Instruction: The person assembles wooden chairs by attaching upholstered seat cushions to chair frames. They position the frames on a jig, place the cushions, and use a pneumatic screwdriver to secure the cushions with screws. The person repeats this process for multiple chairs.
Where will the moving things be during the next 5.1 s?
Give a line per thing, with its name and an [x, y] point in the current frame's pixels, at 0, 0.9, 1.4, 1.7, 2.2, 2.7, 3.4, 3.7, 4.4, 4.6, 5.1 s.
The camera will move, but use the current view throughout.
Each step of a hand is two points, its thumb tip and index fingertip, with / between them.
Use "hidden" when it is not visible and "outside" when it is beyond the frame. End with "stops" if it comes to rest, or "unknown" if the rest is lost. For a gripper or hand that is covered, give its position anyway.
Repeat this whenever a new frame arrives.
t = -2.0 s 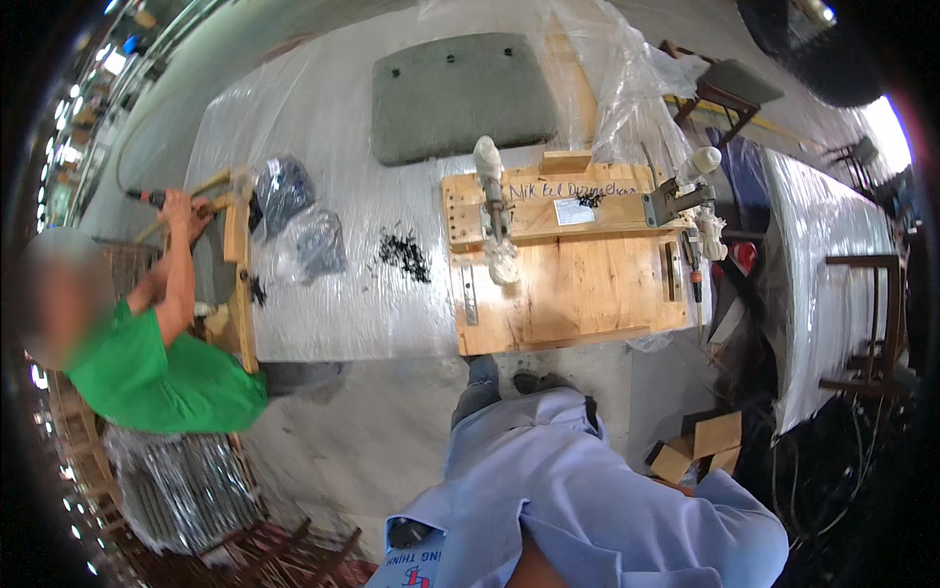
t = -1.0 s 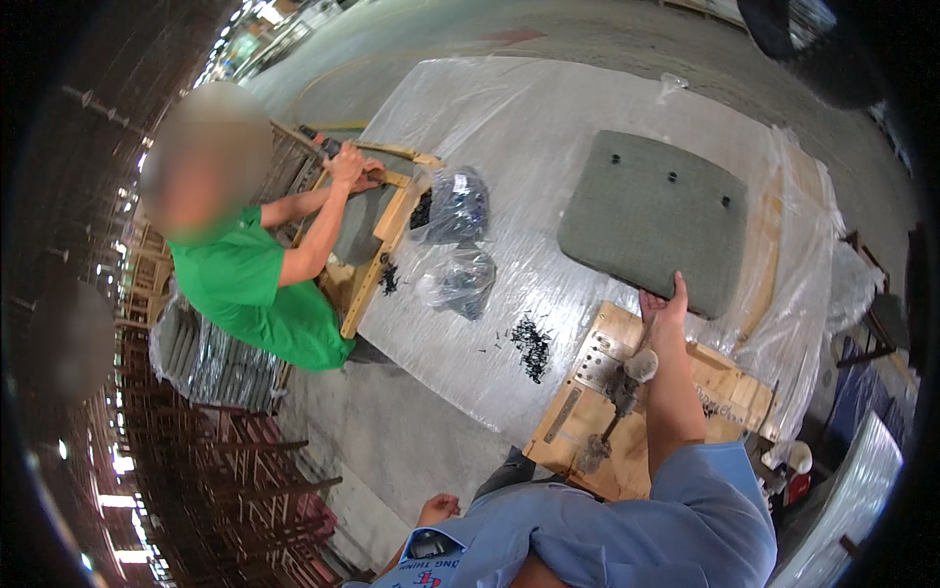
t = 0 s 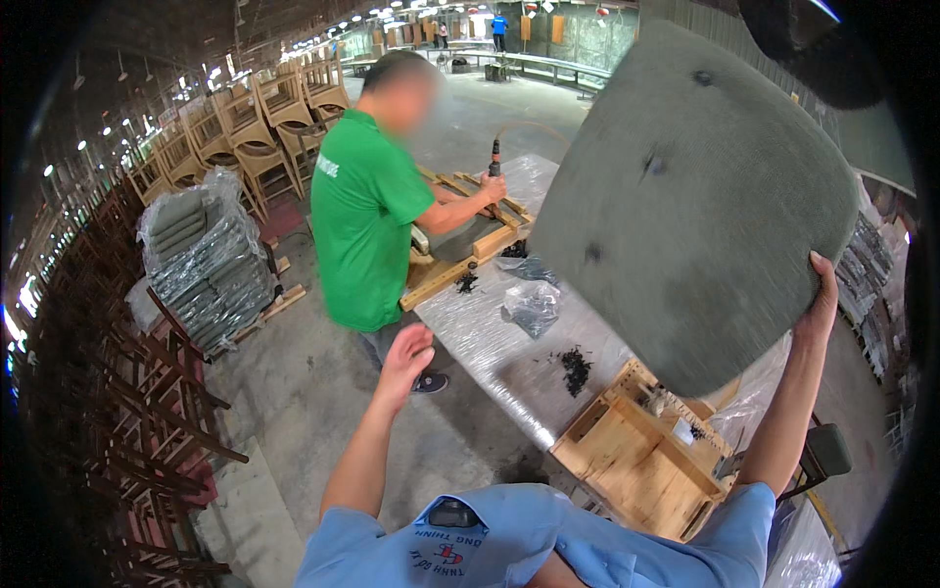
grey-green upholstered cushion: [690, 213] [569, 537] [629, 507] [642, 500] [649, 487] [654, 467] [657, 462] [656, 465] [628, 462] stops
left hand: [433, 359]/[425, 333] [496, 558]/outside [548, 524]/[561, 535] [529, 481]/[535, 483] [551, 446]/[543, 445] [565, 423]/[555, 418] [565, 429]/[558, 425] [568, 435]/[564, 426] [368, 576]/[367, 575] outside outside
right hand: [813, 256]/[803, 245] [618, 465]/[631, 454] [609, 518]/[618, 502] [627, 582]/[648, 568] [657, 547]/[667, 544] [672, 522]/[681, 519] [665, 527]/[679, 519] [661, 530]/[677, 522] [587, 505]/[596, 494] [440, 520]/[443, 511] [335, 512]/[337, 514]

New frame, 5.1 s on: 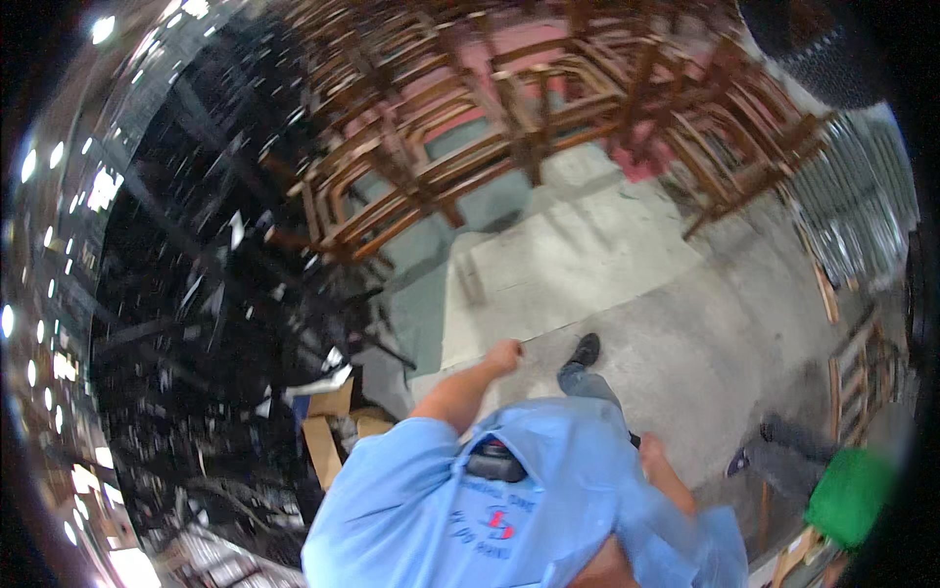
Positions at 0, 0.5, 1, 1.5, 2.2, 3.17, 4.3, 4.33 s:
dark wooden chair frame: [727, 147] [727, 147] [727, 147] [734, 151] [727, 156] [724, 453] outside outside
left hand: [514, 362]/[521, 356] [548, 242]/[542, 247] [645, 146]/[641, 148] [714, 154]/[711, 155] [761, 147]/[748, 143] [798, 504]/[816, 488] outside outside
right hand: [649, 434]/[646, 429] [709, 276]/[705, 277] [691, 322]/[685, 327] [717, 225]/[710, 227] [718, 177]/[711, 177] [663, 387]/[673, 385] outside outside

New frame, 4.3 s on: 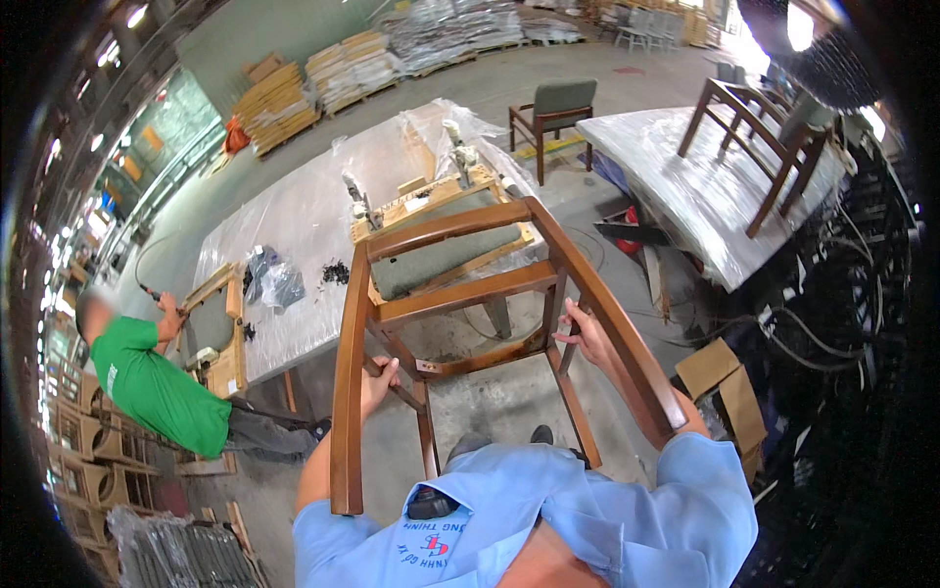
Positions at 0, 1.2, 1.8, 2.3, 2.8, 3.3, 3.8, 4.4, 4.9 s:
left hand: [397, 365]/[395, 378] [408, 343]/[407, 351] [414, 355]/[412, 358] [418, 359]/[417, 361] [390, 365]/[393, 364] [381, 265]/[386, 289] [386, 279]/[393, 300] [386, 272]/[397, 292] [394, 272]/[401, 295]
right hand: [568, 305]/[568, 313] [534, 276]/[542, 285] [537, 275]/[545, 284] [542, 276]/[550, 285] [552, 282]/[556, 283] [439, 213]/[442, 202] [438, 225]/[437, 208] [426, 212]/[429, 198] [339, 174]/[343, 174]

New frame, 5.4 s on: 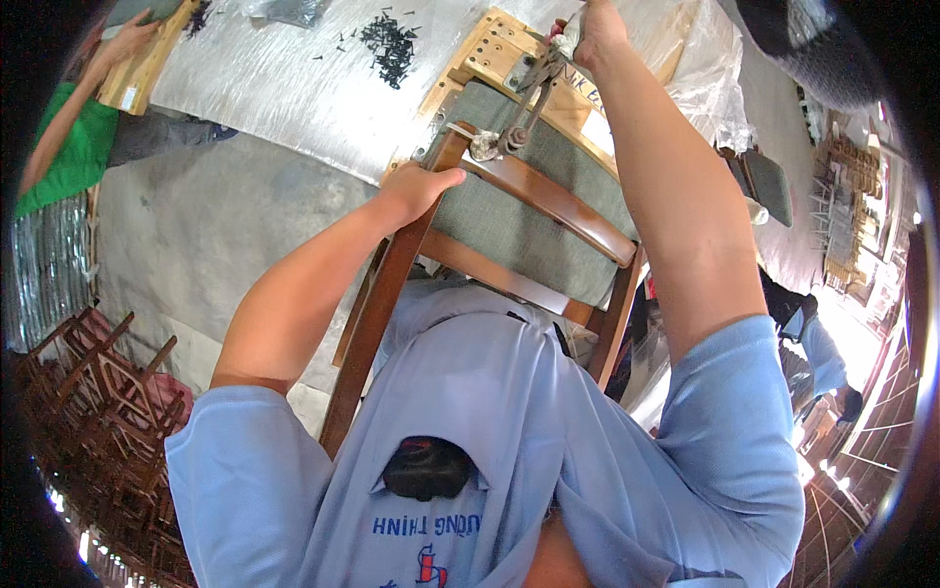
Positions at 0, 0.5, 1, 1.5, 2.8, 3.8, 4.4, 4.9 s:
toggle clamp with white-wrapped handle: [709, 222] [709, 222] [709, 222] [709, 222] [709, 222] [679, 212] stops
left hand: [462, 177]/[433, 183] [453, 170]/[427, 183] [452, 168]/[430, 172] [457, 167]/[419, 154] [453, 168]/[423, 165] stops
right hand: outside outside [612, 285]/[615, 286] [603, 278]/[595, 281] [696, 272]/[674, 269] [704, 138]/[694, 145] [700, 139]/[687, 151] [695, 139]/[684, 151]

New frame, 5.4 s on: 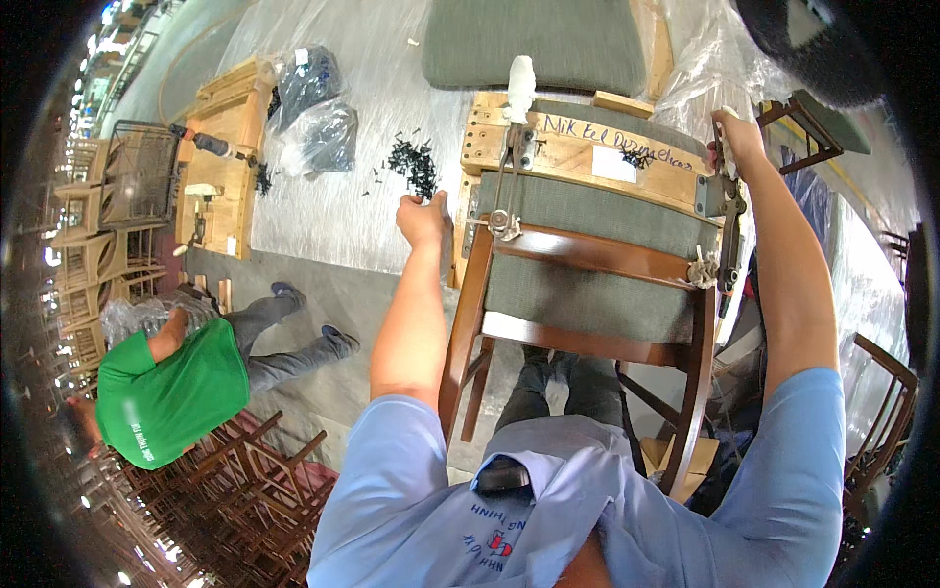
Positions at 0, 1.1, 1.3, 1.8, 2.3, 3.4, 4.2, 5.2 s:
pneumatic screwdriver: [731, 277] [731, 277] [731, 277] [731, 277] [734, 253] [753, 267] [753, 267] [744, 268]
handful of small black screws: [423, 193] [386, 208] [385, 204] [368, 215] [353, 221] [409, 231] [418, 227] hidden
left hand: [436, 196]/[420, 204] [373, 202]/[379, 205] [372, 198]/[379, 200] [355, 207]/[366, 209] [339, 208]/[348, 209] [396, 216]/[398, 224] [411, 208]/[407, 215] [428, 228]/[436, 239]
right hand: [713, 112]/[717, 129] [703, 113]/[703, 134] [713, 120]/[711, 139] [739, 244]/[744, 245] [733, 237]/[744, 237] unknown

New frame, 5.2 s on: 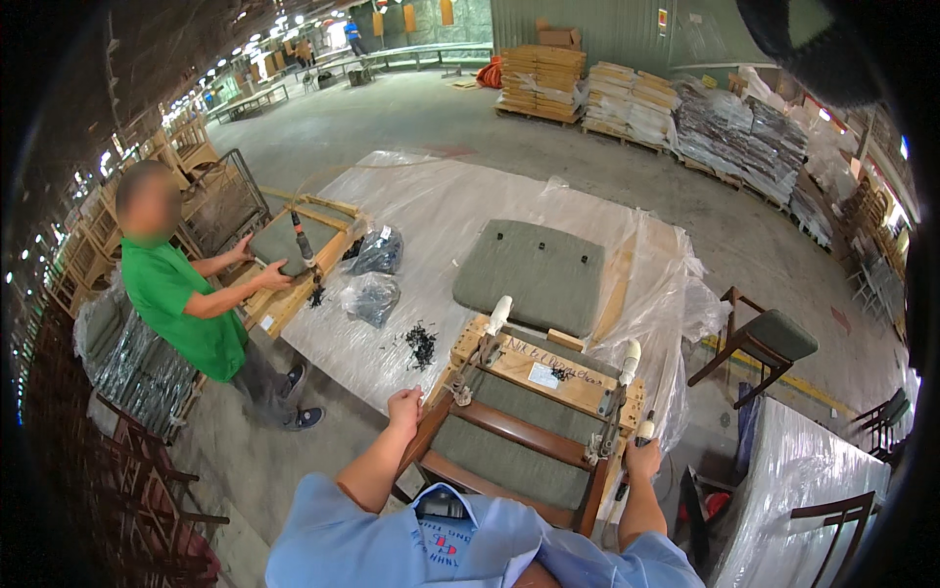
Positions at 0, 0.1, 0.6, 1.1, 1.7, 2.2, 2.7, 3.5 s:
pneumatic screwdriver: [639, 453] [639, 451] [638, 452] [638, 452] [639, 452] [639, 453] [635, 454] [624, 542]
left hand: [420, 388]/[422, 397] [422, 387]/[424, 397] [426, 387]/[428, 397] [428, 389]/[429, 399] [429, 390]/[430, 399] [430, 390]/[430, 400] [433, 390]/[432, 400] [512, 502]/[502, 498]
right hand: [631, 444]/[651, 446] [630, 444]/[649, 446] [630, 445]/[652, 446] [629, 445]/[652, 446] [630, 442]/[649, 448] [630, 442]/[650, 444] [632, 442]/[652, 444] [666, 505]/[646, 501]

